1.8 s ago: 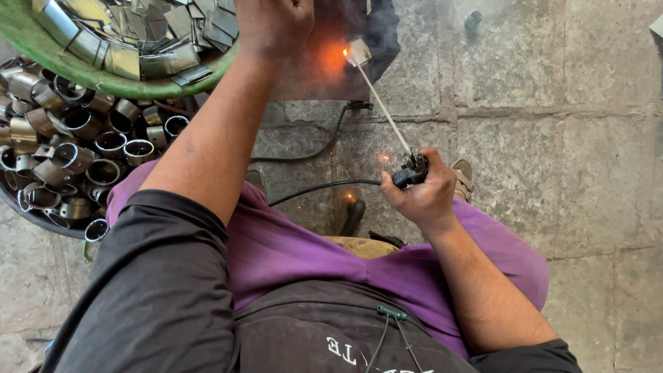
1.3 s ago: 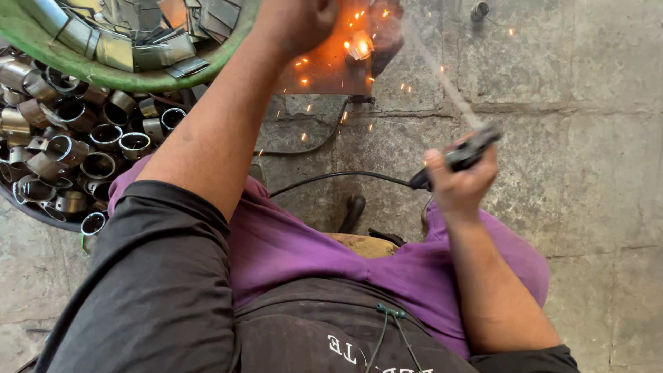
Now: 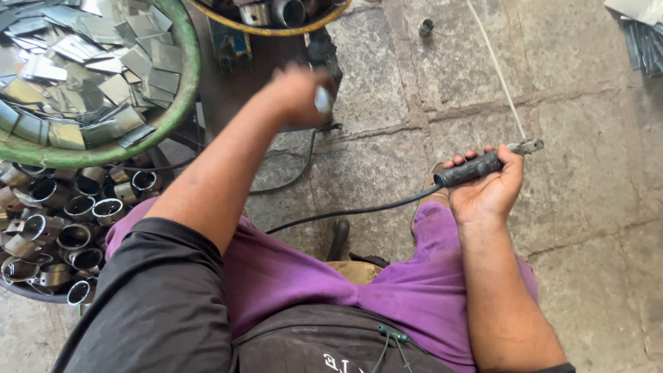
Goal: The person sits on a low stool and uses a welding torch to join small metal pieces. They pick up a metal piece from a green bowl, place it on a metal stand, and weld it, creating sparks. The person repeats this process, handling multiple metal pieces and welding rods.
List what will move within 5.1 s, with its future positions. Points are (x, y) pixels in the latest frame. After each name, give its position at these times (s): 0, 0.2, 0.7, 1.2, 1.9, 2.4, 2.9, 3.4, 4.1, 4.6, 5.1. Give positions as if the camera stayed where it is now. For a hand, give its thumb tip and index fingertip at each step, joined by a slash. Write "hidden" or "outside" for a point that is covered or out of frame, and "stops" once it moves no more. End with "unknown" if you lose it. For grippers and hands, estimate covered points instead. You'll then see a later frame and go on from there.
electrode holder with welding rod: (484, 164) (482, 164) (460, 163) (446, 161) (445, 155) (443, 154) (437, 157) (432, 162) (436, 161) (435, 169) (424, 174)
steel sleeve with welded square cap: (322, 99) (360, 100) hidden hidden hidden hidden hidden hidden hidden hidden hidden
short steel sleeve: hidden hidden hidden outside (299, 94) (301, 100) stops
left hand: (320, 120)/(327, 90) (358, 115)/(366, 84) outside (255, 17)/outside (292, 91)/(287, 82) (282, 53)/outside (170, 57)/(183, 19) (174, 50)/(171, 20) (301, 100)/(298, 73) (302, 106)/(291, 64) (305, 107)/(295, 61)
right hand: (505, 148)/(490, 151) (501, 149)/(488, 151) (469, 146)/(461, 149) (450, 147)/(452, 144) (442, 144)/(445, 141) (439, 144)/(444, 137) (430, 148)/(437, 139) (424, 154)/(432, 142) (426, 151)/(437, 137) (413, 169)/(432, 155) (386, 186)/(420, 171)

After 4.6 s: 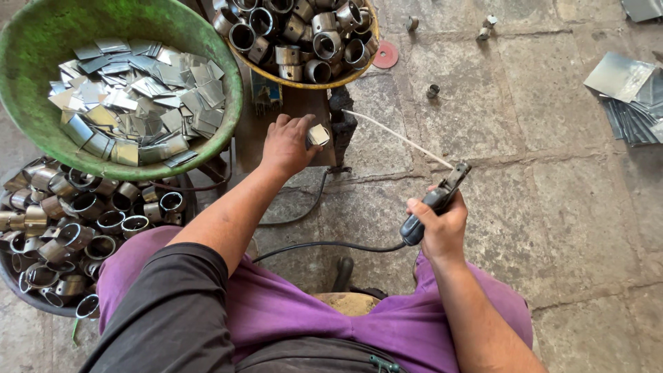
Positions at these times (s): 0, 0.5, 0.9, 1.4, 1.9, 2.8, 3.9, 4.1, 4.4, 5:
electrode holder with welding rod: (435, 202) (425, 205) (418, 207) (410, 215) (401, 220) (401, 216) (411, 211) (408, 213) (392, 221) (390, 225)
left hand: (319, 149)/(311, 116) (321, 151)/(314, 114) (322, 152)/(319, 126) (321, 152)/(314, 149) (323, 158)/(316, 148) (323, 159)/(318, 148) (321, 163)/(322, 145) (314, 152)/(320, 131) (293, 113)/(296, 85) (335, 97)/(328, 45)
right hand: (415, 201)/(431, 190) (391, 215)/(421, 203) (384, 218)/(416, 204) (380, 226)/(408, 209) (374, 231)/(400, 211) (374, 229)/(400, 211) (382, 214)/(412, 203) (380, 217)/(408, 204) (365, 231)/(391, 211) (367, 234)/(390, 213)

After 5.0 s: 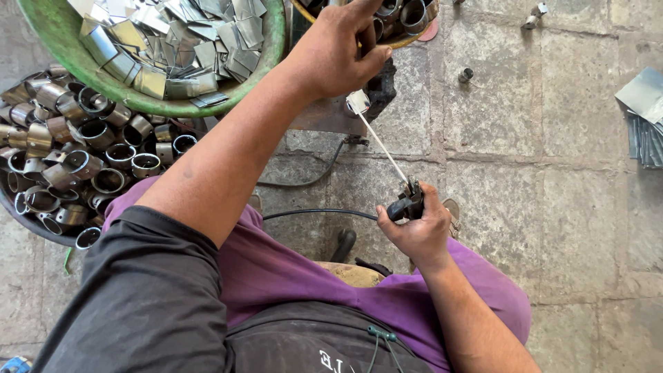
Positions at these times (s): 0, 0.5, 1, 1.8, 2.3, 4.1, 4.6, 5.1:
electrode holder with welding rod: (407, 203) (408, 200) (411, 201) (410, 200) (463, 197) (483, 193) (471, 183) (453, 185)
short steel sleeve: (357, 105) (357, 105) (357, 105) (356, 103) (356, 103) (460, 95) stops
short steel sleeve: hidden hidden hidden hidden hidden hidden outside (331, 81)
left hand: (383, 50)/outside (383, 44)/(382, 15) (378, 46)/outside (375, 38)/(379, 22) (348, 110)/(376, 58) unknown
right hand: (380, 207)/(410, 190) (383, 206)/(409, 190) (382, 205)/(411, 187) (382, 207)/(411, 189) (445, 188)/(469, 179) (479, 179)/(492, 173) (469, 168)/(481, 163) (444, 169)/(461, 166)

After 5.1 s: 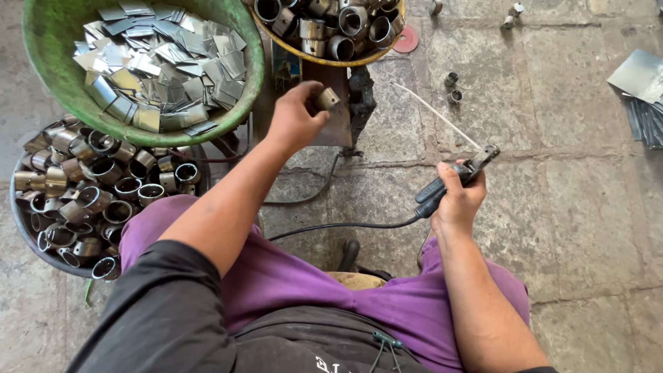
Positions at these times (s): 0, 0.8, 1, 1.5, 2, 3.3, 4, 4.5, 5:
electrode holder with welding rod: (455, 181) (454, 189) (451, 190) (441, 192) (432, 194) (415, 198) (407, 203) stops
short steel sleeve: (326, 99) (327, 117) stops
left hand: (326, 115)/(320, 88) (233, 83)/(233, 64) (227, 84)/(228, 75) (323, 128)/(317, 106) (324, 130)/(316, 107) (322, 128)/(324, 108) (323, 132)/(321, 123) stops
right hand: (444, 167)/(460, 162) (441, 177)/(458, 170) (437, 178)/(455, 171) (422, 186)/(442, 175) (408, 192)/(431, 182) (386, 204)/(416, 186) (378, 211)/(407, 194) stops

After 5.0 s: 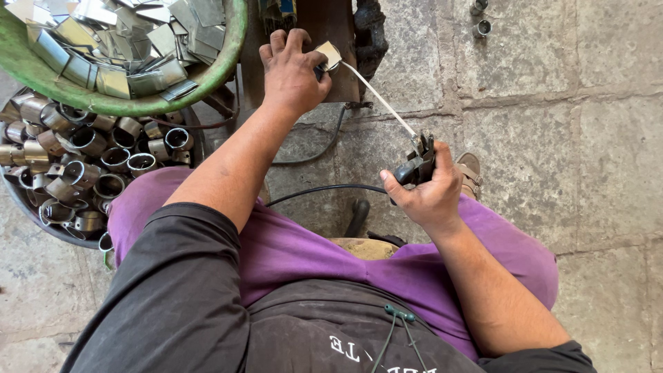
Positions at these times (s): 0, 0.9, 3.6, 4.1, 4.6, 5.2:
electrode holder with welding rod: (416, 166) (416, 165) (413, 164) (479, 154) (508, 164) (520, 153)
short steel sleeve: (326, 59) (326, 59) (326, 59) (335, 57) (334, 71) outside
small square metal plate: (327, 55) (329, 53) (331, 53) (337, 55) (336, 71) hidden
left hand: (324, 78)/(321, 63) (326, 72)/(324, 65) (302, 14)/outside (333, 80)/(349, 13) (337, 93)/(343, 63) outside
right hand: (383, 173)/(417, 153) (384, 172)/(419, 152) (390, 161)/(416, 149) (474, 137)/(483, 136) (520, 145)/(521, 140) (536, 134)/(538, 129)

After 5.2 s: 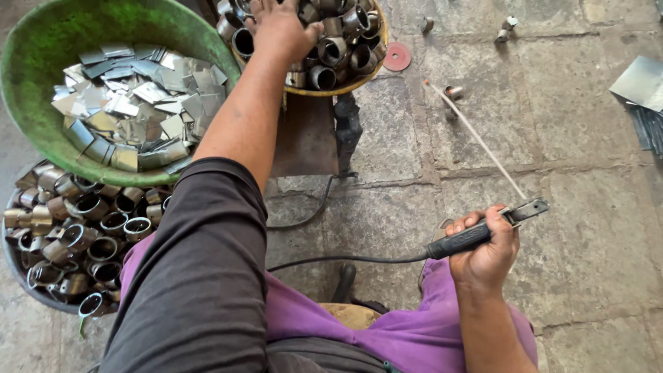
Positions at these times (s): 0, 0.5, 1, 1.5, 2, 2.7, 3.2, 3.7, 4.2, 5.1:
electrode holder with welding rod: (484, 230) (475, 228) (451, 226) (447, 229) (447, 230) (431, 231) (416, 233) (412, 233) (405, 242) (401, 236)
short steel sleeve: hidden hidden (310, 140) (317, 148) (314, 153) (314, 153) (314, 153) (314, 153) (314, 153) hidden
small square metal plate: hidden hidden hidden hidden hidden (199, 105) (310, 154) (316, 152) (318, 147) hidden
left hand: (318, 30)/outside (328, 11)/(311, 5) (308, 168)/(305, 166) (307, 164)/(317, 159) (284, 137)/(290, 120) (208, 119)/(196, 95) (311, 166)/(303, 144) (315, 165)/(309, 142) (317, 162)/(312, 153) (316, 171)/(313, 147)
right hand: (493, 213)/(495, 208) (483, 212)/(484, 207) (450, 207)/(453, 208) (441, 212)/(449, 211) (439, 214)/(448, 214) (422, 214)/(432, 214) (393, 226)/(417, 219) (386, 231)/(411, 224) (376, 248)/(401, 238) (375, 244)/(399, 235)

